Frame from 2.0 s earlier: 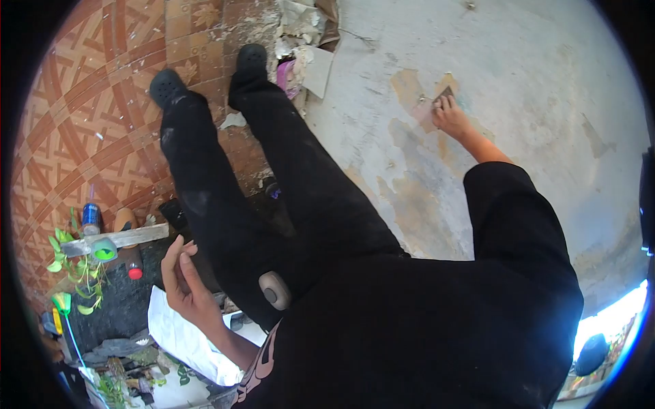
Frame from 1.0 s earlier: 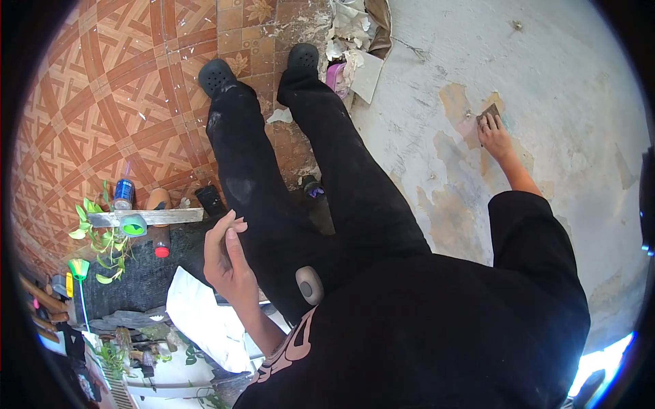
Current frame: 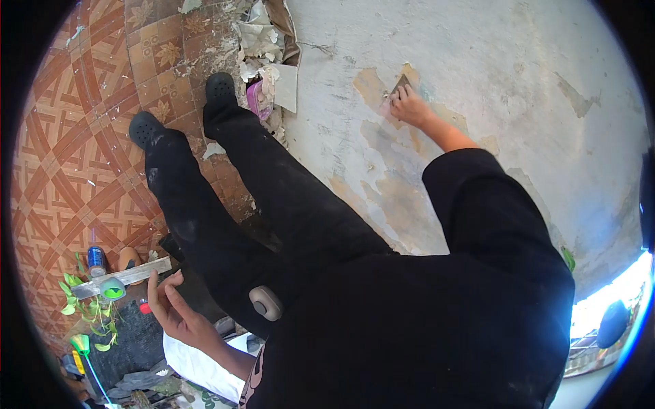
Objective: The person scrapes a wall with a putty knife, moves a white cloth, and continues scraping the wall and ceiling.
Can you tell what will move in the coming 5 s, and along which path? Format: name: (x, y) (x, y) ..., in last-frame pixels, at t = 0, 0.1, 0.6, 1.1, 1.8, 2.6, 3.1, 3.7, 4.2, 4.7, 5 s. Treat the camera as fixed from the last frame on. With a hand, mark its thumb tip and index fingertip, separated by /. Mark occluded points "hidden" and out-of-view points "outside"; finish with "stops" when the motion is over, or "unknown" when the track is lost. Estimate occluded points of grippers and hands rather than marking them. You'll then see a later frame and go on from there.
flat rectangular metal scraper: (401, 86) (398, 86) (405, 89) (398, 132) (419, 161) (407, 131) (406, 142) (404, 135) (404, 132) (410, 137) (402, 152)
left hand: (166, 289)/(153, 270) (168, 288)/(155, 269) (158, 287)/(147, 268) (149, 311)/(136, 289) (189, 335)/(174, 305) (269, 302)/(262, 269) (295, 289)/(287, 263) (291, 295)/(283, 269) (299, 288)/(290, 263) (294, 293)/(282, 267) (278, 341)/(264, 318)
right hand: (397, 110)/(399, 101) (393, 106)/(394, 98) (401, 108)/(402, 99) (402, 135)/(397, 135) (415, 165)/(419, 160) (408, 139)/(409, 137) (406, 149)/(407, 145) (403, 141)/(406, 136) (404, 140)/(407, 135) (410, 146)/(413, 141) (403, 163)/(402, 157)

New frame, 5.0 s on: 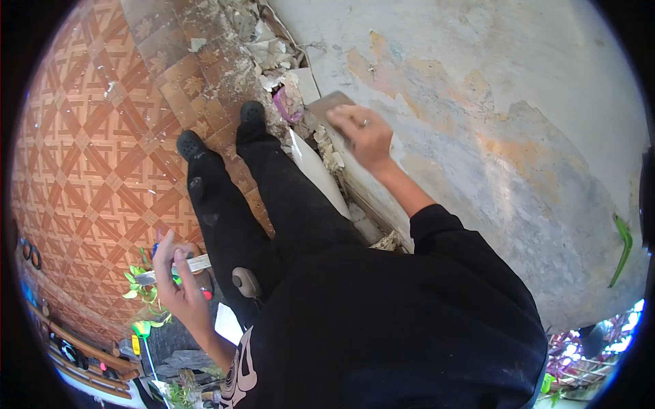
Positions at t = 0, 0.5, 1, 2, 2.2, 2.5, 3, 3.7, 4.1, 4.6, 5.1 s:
flat rectangular metal scraper: (334, 112) outside hidden hidden hidden outside hidden (592, 37) (569, 1) (568, 7) (567, 0)
right hand: (341, 124)/(334, 117) outside unknown

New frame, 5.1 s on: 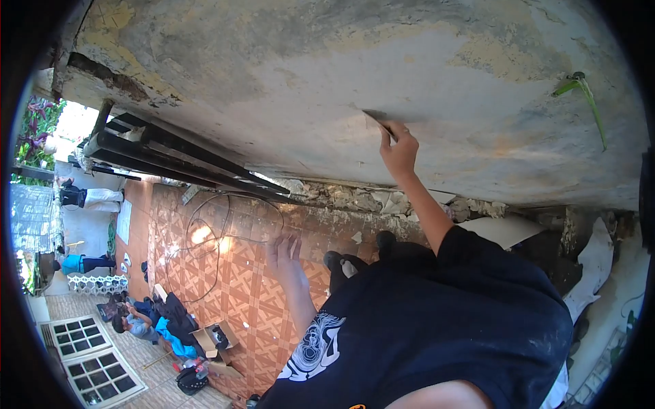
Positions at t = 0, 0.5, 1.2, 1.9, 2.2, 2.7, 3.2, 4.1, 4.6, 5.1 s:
flat rectangular metal scraper: (382, 125) (384, 128) (376, 130) (389, 128) (383, 127) (386, 127) (369, 121) (346, 170) (323, 212) (357, 223)
left hand: (285, 241)/(279, 232) (289, 263)/(284, 254) (285, 297)/(282, 291) (289, 299)/(284, 293) (287, 304)/(282, 298) (288, 294)/(284, 288) (276, 313)/(272, 308) (274, 355)/(269, 351) (278, 342)/(273, 336) (281, 308)/(277, 301)
right hand: (385, 135)/(382, 126) (384, 131)/(385, 128) (369, 126)/(375, 126) (381, 128)/(392, 123) (374, 126)/(391, 119) (379, 126)/(385, 124) (372, 120)/(369, 115) (336, 163)/(344, 158) (317, 213)/(323, 205) (357, 226)/(362, 222)

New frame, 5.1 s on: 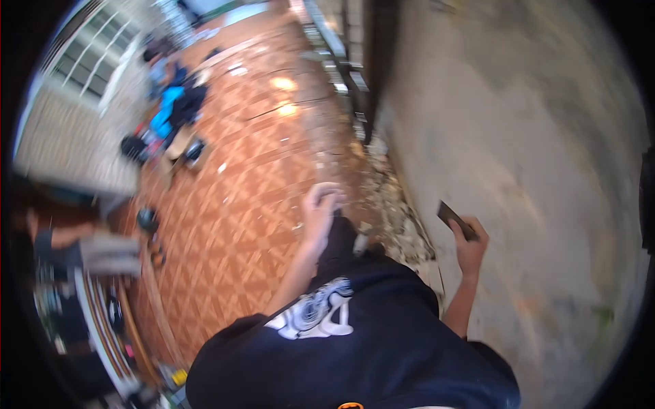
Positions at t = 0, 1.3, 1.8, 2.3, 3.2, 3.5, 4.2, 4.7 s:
flat rectangular metal scraper: (455, 221) (519, 186) (513, 163) (515, 187) (519, 185) (519, 182) (518, 178) (513, 166)
left hand: (334, 193)/(338, 187) (340, 190)/(341, 184) (351, 194)/(353, 188) (298, 197)/(298, 192) (322, 195)/(323, 188) (331, 196)/(332, 190) stops
right hand: (454, 222)/(458, 224) (518, 185)/(522, 185) (513, 163)/(518, 164) (514, 181)/(521, 187) (517, 184)/(522, 188) (519, 184)/(522, 184) (518, 180)/(520, 181) (510, 169)/(514, 170)

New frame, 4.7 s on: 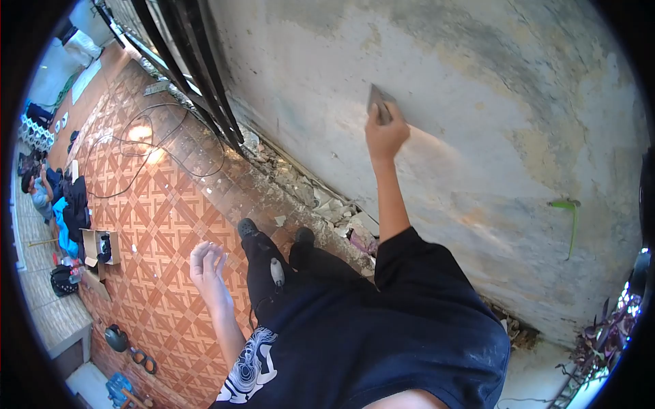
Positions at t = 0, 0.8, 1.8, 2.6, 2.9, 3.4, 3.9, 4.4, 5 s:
flat rectangular metal scraper: (380, 105) (396, 122) (401, 142) (325, 221) (353, 223) (485, 180) (556, 185) (551, 176) (552, 177)
left hand: (208, 253)/(207, 245) (209, 253)/(208, 245) (214, 252)/(214, 244) (282, 224)/(285, 212) (306, 220)/(306, 209) (300, 223)/(301, 208) (284, 222)/(286, 212) (282, 226)/(284, 215) (270, 222)/(272, 211)
right hand: (378, 111)/(384, 108) (397, 125)/(399, 123) (399, 134)/(412, 128) (334, 217)/(323, 212) (362, 222)/(351, 212) (480, 189)/(484, 179) (557, 189)/(565, 189) (551, 177)/(560, 178) (548, 180)/(559, 178)

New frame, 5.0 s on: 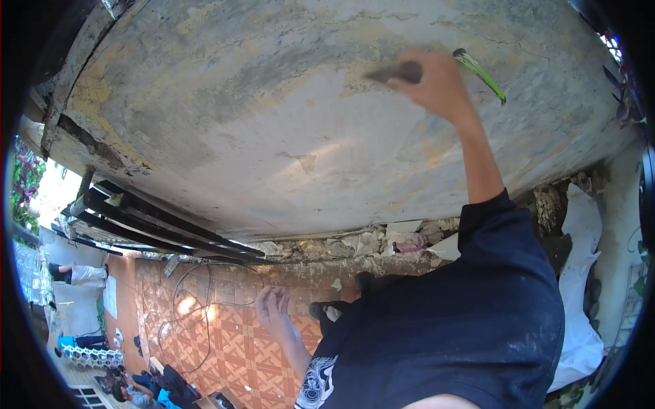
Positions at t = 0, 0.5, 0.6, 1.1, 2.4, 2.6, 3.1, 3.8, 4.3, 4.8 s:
flat rectangular metal scraper: (395, 75) (402, 75) (393, 82) (403, 79) (405, 123) (400, 100) (377, 95) (375, 94) (362, 107) (382, 107)
left hand: (271, 295)/(268, 288) (272, 292)/(270, 285) (273, 292)/(270, 284) (275, 290)/(274, 283) (285, 285)/(282, 278) (287, 283)/(283, 277) (271, 281)/(268, 274) (270, 251)/(269, 244) (268, 255)/(267, 248) (249, 274)/(247, 267)
right hand: (394, 81)/(402, 67) (396, 83)/(406, 68) (393, 86)/(403, 71) (403, 81)/(417, 77) (406, 112)/(409, 113) (393, 97)/(399, 97) (372, 93)/(378, 87) (370, 92)/(375, 90) (374, 101)/(380, 111) (376, 102)/(389, 103)

